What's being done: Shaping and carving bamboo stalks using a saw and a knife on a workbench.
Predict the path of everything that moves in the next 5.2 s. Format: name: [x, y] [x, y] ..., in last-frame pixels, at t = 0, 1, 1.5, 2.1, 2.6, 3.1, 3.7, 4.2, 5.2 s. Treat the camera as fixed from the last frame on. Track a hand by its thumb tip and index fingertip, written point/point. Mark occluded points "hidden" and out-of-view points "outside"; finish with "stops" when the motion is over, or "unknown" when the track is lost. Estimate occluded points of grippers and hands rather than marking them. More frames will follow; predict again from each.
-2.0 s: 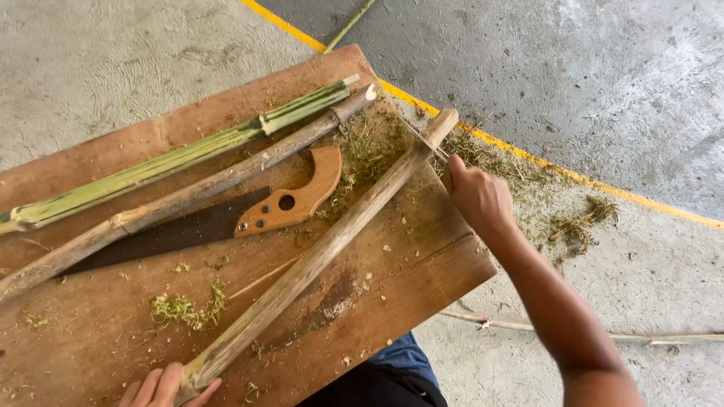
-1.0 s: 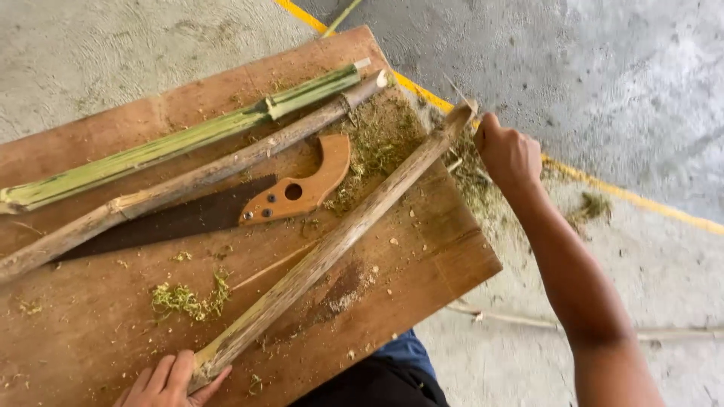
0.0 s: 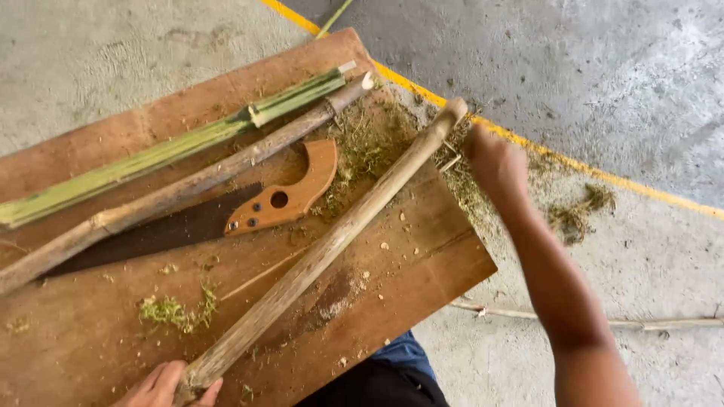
scraped pale bamboo stalk: [294, 282] [293, 279] [289, 279] [291, 287] [290, 291] [288, 285] [283, 292] [278, 282] [275, 288]
knife with dark handle: [468, 138] [469, 139] [470, 131] [482, 146] [461, 139] [464, 129] [473, 134] [457, 137] [447, 137]
left hand: [213, 377]/[187, 368] [203, 384]/[176, 357] [203, 384]/[183, 365] [203, 383]/[178, 361] [205, 394]/[183, 383] [184, 400]/[201, 392] outside/[195, 381] [200, 391]/[185, 377] [203, 395]/[184, 378]
right hand: [466, 144]/[474, 152] [462, 143]/[469, 150] [466, 137]/[469, 142] [477, 140]/[487, 143] [468, 138]/[472, 151] [465, 134]/[473, 143] [474, 142]/[482, 154] [462, 135]/[464, 146] [447, 134]/[454, 140]

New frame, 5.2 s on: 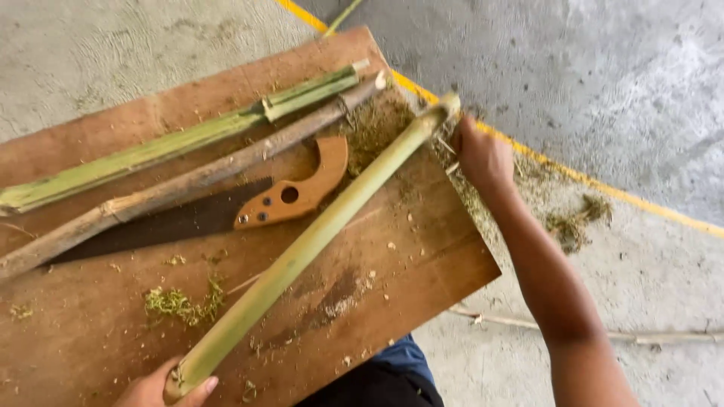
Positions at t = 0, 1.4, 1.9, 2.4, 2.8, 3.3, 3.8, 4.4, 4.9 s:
scraped pale bamboo stalk: [281, 277] [293, 280] [299, 267] [299, 284] [292, 274] [290, 276] [291, 271] [287, 267] [296, 262]
knife with dark handle: [457, 131] [462, 126] [457, 132] [440, 119] [461, 123] [464, 121] [465, 117] [461, 112] [474, 98]
left hand: [209, 379]/[189, 362] [223, 381]/[201, 367] [227, 374]/[211, 356] [224, 378]/[208, 379] [230, 388]/[215, 368] [225, 385]/[207, 367] [233, 375]/[219, 363] [227, 369]/[213, 374] [228, 383]/[221, 355]
right hand: [458, 128]/[464, 135] [459, 133]/[463, 138] [462, 139]/[470, 139] [457, 120]/[465, 126] [463, 121]/[469, 130] [461, 127]/[468, 133] [462, 124]/[468, 126] [460, 137]/[468, 140] [469, 95]/[476, 105]

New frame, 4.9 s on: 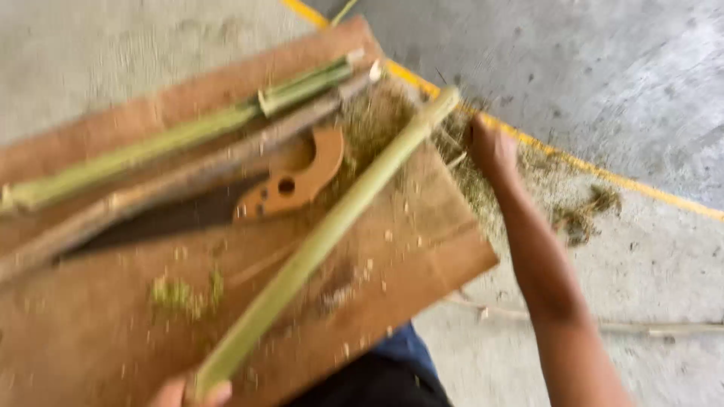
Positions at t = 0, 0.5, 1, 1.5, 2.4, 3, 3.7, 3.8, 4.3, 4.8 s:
scraped pale bamboo stalk: [296, 271] [300, 280] [288, 272] [298, 282] [292, 291] [297, 297] [299, 290] [302, 270] [303, 287] [305, 278]
knife with dark handle: [475, 120] [454, 126] [456, 132] [370, 210] [351, 236] [368, 211] [353, 223] [414, 121] [366, 199] [418, 127]
left hand: [221, 388]/[217, 360] [215, 388]/[206, 406] [207, 372]/[191, 373] [224, 401]/[196, 371] outside/[208, 387] outside/[202, 380] [235, 405]/[196, 379] [240, 396]/[218, 377] [238, 399]/[204, 370] [242, 392]/[222, 370]
right hand: [470, 117]/[477, 127] [471, 141]/[475, 152] [462, 146]/[468, 156] [391, 236]/[397, 225] [427, 184]/[435, 177] [414, 190]/[421, 175] [426, 162]/[429, 151] [422, 175]/[422, 156] [426, 182]/[438, 159] [417, 183]/[428, 179]

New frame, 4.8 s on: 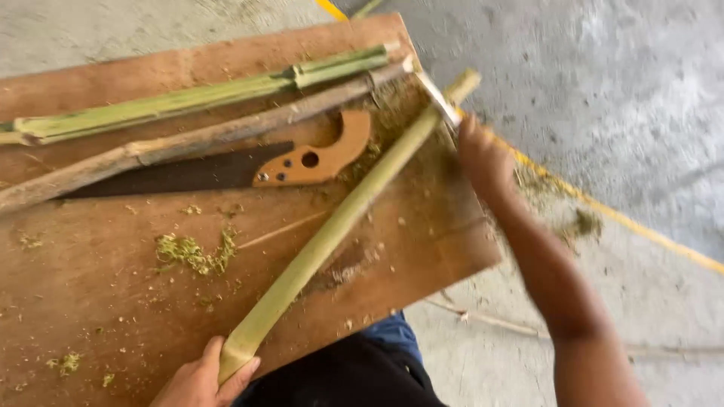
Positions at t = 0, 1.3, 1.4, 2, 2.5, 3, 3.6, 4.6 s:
scraped pale bamboo stalk: [316, 254] [310, 270] [309, 274] [311, 276] [324, 263] [330, 255] [321, 273] [319, 269]
knife with dark handle: [448, 112] [485, 110] [479, 105] [468, 127] [414, 164] [409, 175] [499, 152] [512, 147]
left hand: [250, 362]/[225, 341] [242, 382]/[209, 349] [243, 382]/[217, 353] [242, 381]/[210, 352] [250, 371]/[215, 350] [251, 368]/[220, 342] [228, 384]/[212, 348] [217, 384]/[211, 365]
right hand: [440, 168]/[451, 165] [488, 121]/[489, 146] [493, 113]/[489, 142] [471, 144]/[477, 164] [451, 168]/[467, 158] [441, 179]/[450, 164] [498, 163]/[501, 165] [515, 150]/[525, 155]

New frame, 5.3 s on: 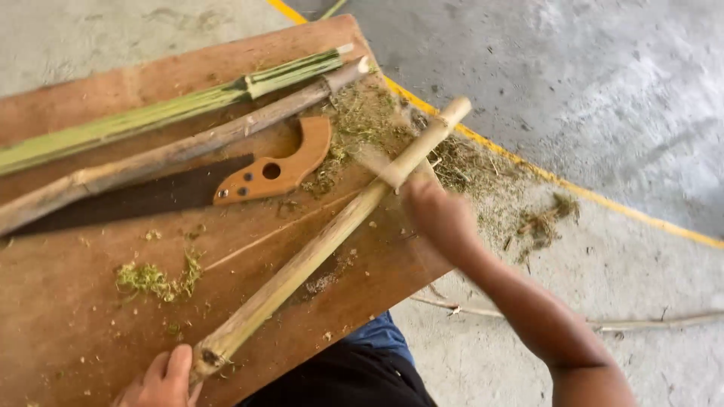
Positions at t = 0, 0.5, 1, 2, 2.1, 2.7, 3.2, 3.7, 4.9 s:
scraped pale bamboo stalk: [300, 267] [308, 271] [312, 265] [307, 266] [308, 274] [304, 272] [301, 279] [303, 282] [291, 272]
knife with dark handle: [391, 177] [466, 127] [483, 139] [459, 139] [407, 184] [483, 143] [452, 161] [418, 194] [461, 146]
left hand: [197, 383]/[184, 367] [212, 382]/[197, 340] [200, 380]/[198, 334] [208, 385]/[201, 329] [205, 389]/[191, 345] [203, 382]/[198, 331] [217, 376]/[197, 335] [224, 379]/[201, 346] [220, 358]/[196, 346]
right hand: [446, 166]/[452, 172] [477, 153]/[484, 150] [499, 147]/[505, 153] [466, 168]/[472, 167] [470, 163]/[474, 165] [492, 151]/[497, 156] [457, 170]/[468, 180] [436, 198]/[443, 192] [459, 161]/[467, 170]

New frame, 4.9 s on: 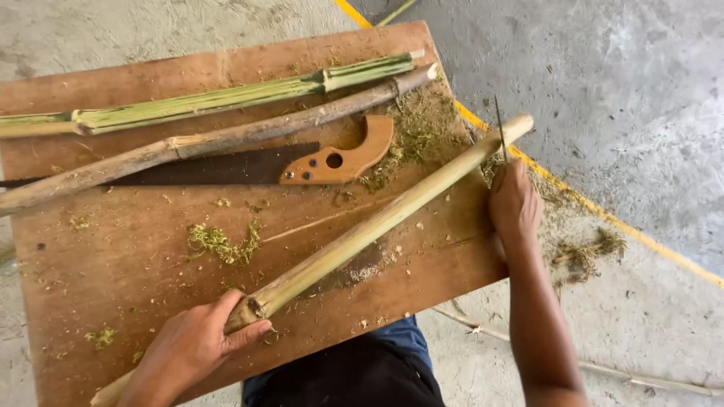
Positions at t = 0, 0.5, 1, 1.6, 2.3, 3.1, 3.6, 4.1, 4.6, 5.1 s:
scraped pale bamboo stalk: [331, 254] [332, 254] [324, 247] [322, 247] [315, 248] [326, 235] [328, 231] [326, 237] [391, 218] [417, 229]
knife with dark handle: [505, 154] [496, 144] [440, 185] [425, 198] [418, 199] [423, 201] [404, 213] [401, 216] [427, 191] [419, 236]
left hand: [265, 323]/[240, 310] [269, 325]/[247, 312] [264, 308]/[242, 301] [263, 308]/[240, 316] [252, 299]/[242, 313] [245, 296]/[232, 254] [247, 287]/[227, 253] [260, 294]/[233, 258] [309, 303]/[284, 298] [359, 325]/[363, 304]
right hand: [501, 168]/[508, 178] [499, 159]/[503, 166] [456, 199]/[458, 199] [464, 201]/[473, 203] [457, 205]/[463, 190] [433, 224]/[437, 212] [406, 233]/[419, 214] [407, 235]/[419, 212] [426, 216]/[442, 186] [431, 256]/[440, 253]

